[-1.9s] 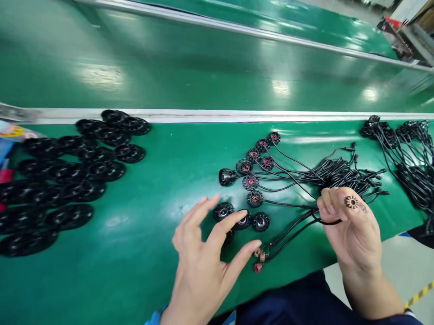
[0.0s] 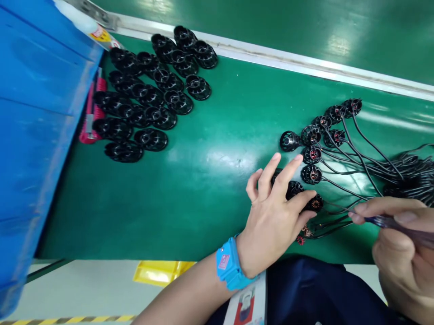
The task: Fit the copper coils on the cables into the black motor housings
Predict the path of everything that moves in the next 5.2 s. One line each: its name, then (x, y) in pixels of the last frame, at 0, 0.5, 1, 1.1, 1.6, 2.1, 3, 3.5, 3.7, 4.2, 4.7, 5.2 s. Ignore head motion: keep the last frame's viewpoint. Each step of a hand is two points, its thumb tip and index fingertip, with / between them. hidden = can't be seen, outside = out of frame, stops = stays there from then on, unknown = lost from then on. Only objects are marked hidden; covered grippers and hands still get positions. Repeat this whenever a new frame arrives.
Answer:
purple-handled screwdriver: (383, 222) (373, 230) (362, 221) (361, 221) (362, 222) hidden hidden hidden (377, 255) (399, 252) (422, 248) (382, 196)
copper coil on black cable: (315, 203) (315, 202) (315, 202) (315, 201) (315, 202) (312, 191) stops
copper coil on black cable: (307, 226) (307, 226) (307, 226) (307, 226) (307, 226) (307, 226) (311, 230) (325, 232) (326, 228) outside (366, 234) (312, 201)
round black motor housing: (313, 203) (314, 201) (314, 202) (314, 202) (313, 202) (311, 190) stops
round black motor housing: (294, 190) (294, 190) (294, 190) (294, 190) (294, 190) (294, 190) (294, 190) (294, 190) (294, 190) (294, 190) (289, 186) (294, 200)
left hand: (311, 209)/(314, 196) (308, 208)/(312, 196) (309, 207)/(313, 195) (309, 208)/(313, 195) (309, 208)/(312, 195) (306, 209)/(309, 197) (305, 222)/(308, 225) (319, 225)/(320, 234) (313, 224)/(312, 231) (300, 201)/(302, 192) (294, 209)/(290, 191) (294, 208)/(293, 196)
right hand: (373, 236)/(391, 236) (386, 250)/(396, 250) (363, 236)/(374, 237) (362, 235)/(373, 236) (353, 233)/(361, 230) unknown

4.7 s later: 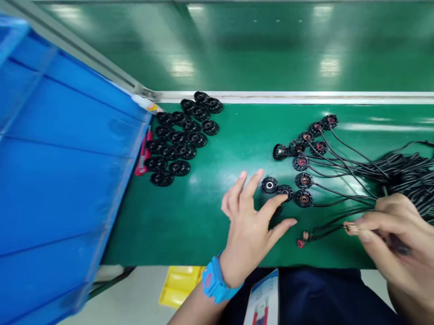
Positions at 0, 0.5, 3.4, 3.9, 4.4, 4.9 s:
purple-handled screwdriver: (393, 235) (365, 194) hidden (346, 224) (374, 233) (366, 232)
copper coil on black cable: (351, 228) (307, 206) (312, 213) (310, 211) (306, 196) (305, 204)
copper coil on black cable: (306, 236) (306, 236) (306, 236) (306, 236) (306, 236) (315, 230)
round black motor housing: (284, 193) (289, 205) (311, 212) (310, 212) (305, 196) (304, 204)
left hand: (290, 214)/(284, 197) (290, 213)/(288, 202) (306, 216)/(310, 208) (306, 218)/(310, 209) (301, 202)/(300, 201) (324, 251)/(314, 219)
right hand: (350, 226)/(347, 225) (315, 210)/(312, 209) unknown

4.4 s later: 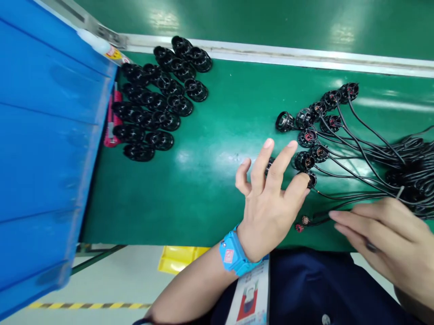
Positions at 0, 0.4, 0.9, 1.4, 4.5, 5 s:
purple-handled screwdriver: (383, 223) (373, 221) (382, 230) (379, 209) (366, 225) (369, 218)
copper coil on black cable: (305, 220) (317, 217) (329, 219) (320, 224) (330, 211) (334, 206)
left hand: (303, 187)/(302, 185) (325, 238)/(317, 205) (320, 220)/(322, 213) (311, 225)/(311, 217) unknown
right hand: (350, 230)/(339, 217) (339, 218)/(331, 211) (347, 217)/(344, 211) (324, 231)/(324, 212) (337, 207)/(334, 210) (338, 205)/(335, 207)

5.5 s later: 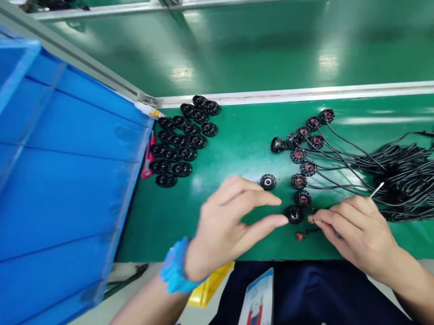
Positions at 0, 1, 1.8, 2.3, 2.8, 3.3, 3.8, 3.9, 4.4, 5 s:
purple-handled screwdriver: (370, 197) (367, 202) hidden hidden (352, 228) (342, 228) (356, 223) (359, 222) (374, 217) (375, 253)
red copper coil on black cable: (300, 237) hidden hidden hidden hidden hidden (305, 240) (308, 244) (311, 243) (335, 241)
round black motor housing: (294, 214) (307, 218) stops
left hand: (279, 228)/(272, 209) (313, 228)/(309, 209) (312, 224)/(313, 219) (308, 222)/(309, 224) (310, 223)/(303, 224) (310, 226)/(303, 219) (306, 247)/(305, 237) (310, 252)/(308, 239) (310, 244)/(312, 245) (292, 218)/(286, 197)

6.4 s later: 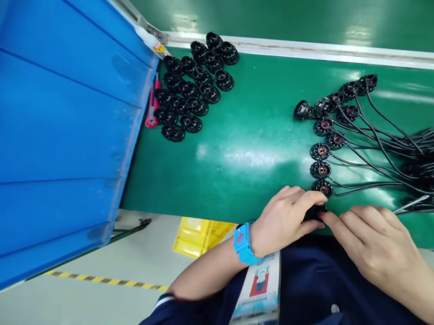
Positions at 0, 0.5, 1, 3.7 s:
purple-handled screwdriver: (400, 210) (394, 205) hidden (364, 233)
left hand: (322, 224)/(324, 205) (327, 222)/(324, 208) (320, 218)/(323, 218) (323, 216)/(318, 212)

